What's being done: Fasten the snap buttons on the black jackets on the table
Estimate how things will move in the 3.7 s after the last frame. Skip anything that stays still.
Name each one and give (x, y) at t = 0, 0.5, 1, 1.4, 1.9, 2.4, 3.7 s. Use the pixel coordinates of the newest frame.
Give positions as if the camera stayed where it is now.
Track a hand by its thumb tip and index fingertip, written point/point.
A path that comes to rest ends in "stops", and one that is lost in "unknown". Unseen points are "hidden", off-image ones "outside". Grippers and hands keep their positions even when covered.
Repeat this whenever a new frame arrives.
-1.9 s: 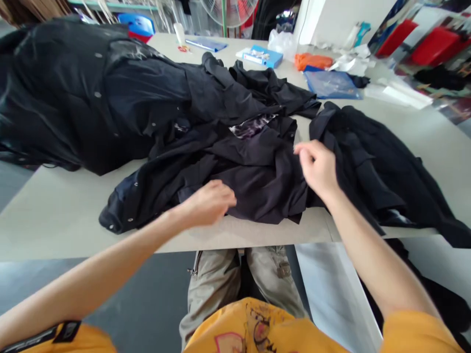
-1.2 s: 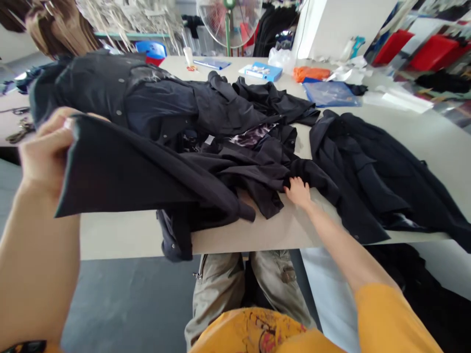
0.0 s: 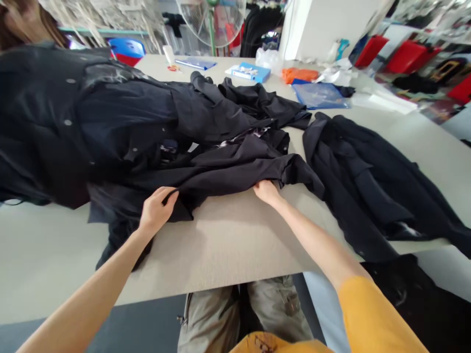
black jacket with printed lining: (213, 176) (220, 197) (222, 195) (227, 196) (229, 199) (227, 193) (227, 190)
left hand: (181, 192)/(183, 190) (253, 282)/(259, 270) (255, 285)/(258, 280) (267, 305)/(270, 301) (264, 302)/(260, 295) (262, 290)/(257, 294) (263, 272)/(258, 273)
right hand: (256, 182)/(254, 178) (270, 262)/(258, 270) (270, 270)/(264, 267) (271, 284)/(257, 278) (270, 298)/(255, 294) (258, 297)/(261, 295) (259, 274)/(259, 276)

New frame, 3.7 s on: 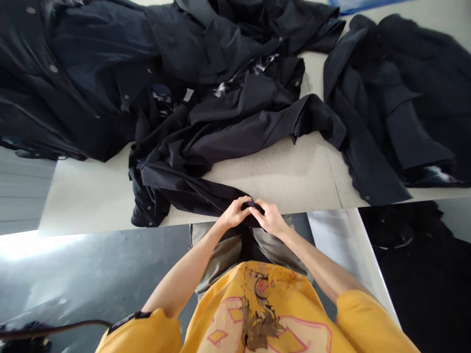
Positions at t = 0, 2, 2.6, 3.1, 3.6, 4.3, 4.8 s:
black jacket with printed lining: (221, 137) (194, 152) (196, 146) (200, 142) (201, 141) (200, 143) (204, 140)
left hand: (255, 208)/(253, 210) (263, 204)/(260, 202) (262, 204)/(261, 200) (265, 204)/(266, 200) (258, 202)/(254, 204) (261, 206)/(258, 207) unknown

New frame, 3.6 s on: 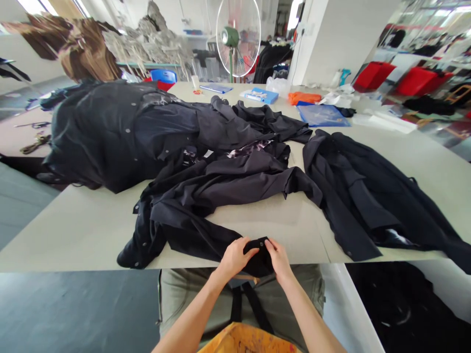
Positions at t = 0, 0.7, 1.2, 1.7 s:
right hand: (266, 239)/(261, 245) (264, 250)/(257, 251) (318, 277)/(304, 274) outside

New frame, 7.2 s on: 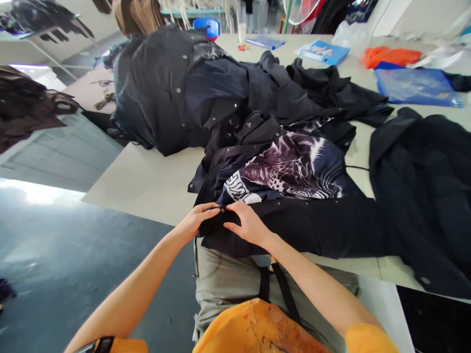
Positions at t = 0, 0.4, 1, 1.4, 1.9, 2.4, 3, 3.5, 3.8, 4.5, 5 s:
black jacket with printed lining: (283, 196) (286, 197) (282, 195) (285, 198) (286, 202) (283, 201) (283, 205) stops
left hand: (222, 211)/(222, 213) (228, 213)/(229, 215) (226, 151)/(226, 146) (235, 179)/(240, 176) (239, 219)/(249, 217) (245, 232)/(248, 225) (250, 223)/(246, 227) (254, 221)/(248, 227) stops
right hand: (224, 224)/(224, 210) (231, 219)/(228, 216) (224, 224)/(224, 226) (231, 223)/(233, 225) (246, 224)/(249, 225) (245, 225)/(243, 213) (245, 224)/(248, 228) (251, 227)/(250, 228) stops

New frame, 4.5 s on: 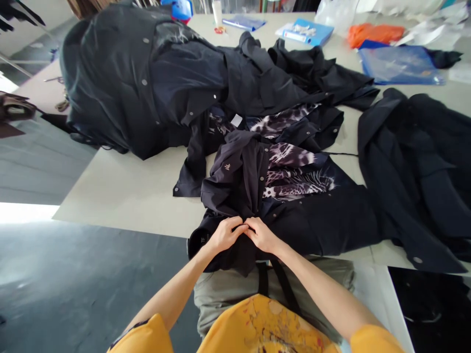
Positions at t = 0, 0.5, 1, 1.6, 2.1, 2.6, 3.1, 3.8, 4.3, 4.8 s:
black jacket with printed lining: (278, 203) (277, 203) (276, 204) (274, 204) (273, 208) (278, 213) (276, 217) (272, 214) stops
left hand: (247, 225)/(239, 232) (247, 222)/(238, 231) (244, 224)/(235, 233) (222, 217)/(225, 213) (225, 204)/(222, 200) (227, 210)/(229, 210) (232, 234)/(238, 232) (238, 232)/(237, 233) (241, 230)/(234, 237) (242, 229)/(236, 237)
right hand: (244, 229)/(244, 232) (244, 228)/(244, 231) (242, 230)/(241, 231) (242, 227)/(238, 220) (237, 230)/(239, 229) (236, 238)/(238, 236) (238, 233)/(242, 232) (236, 232)/(236, 229) (237, 234)/(240, 233) (238, 233)/(240, 234)

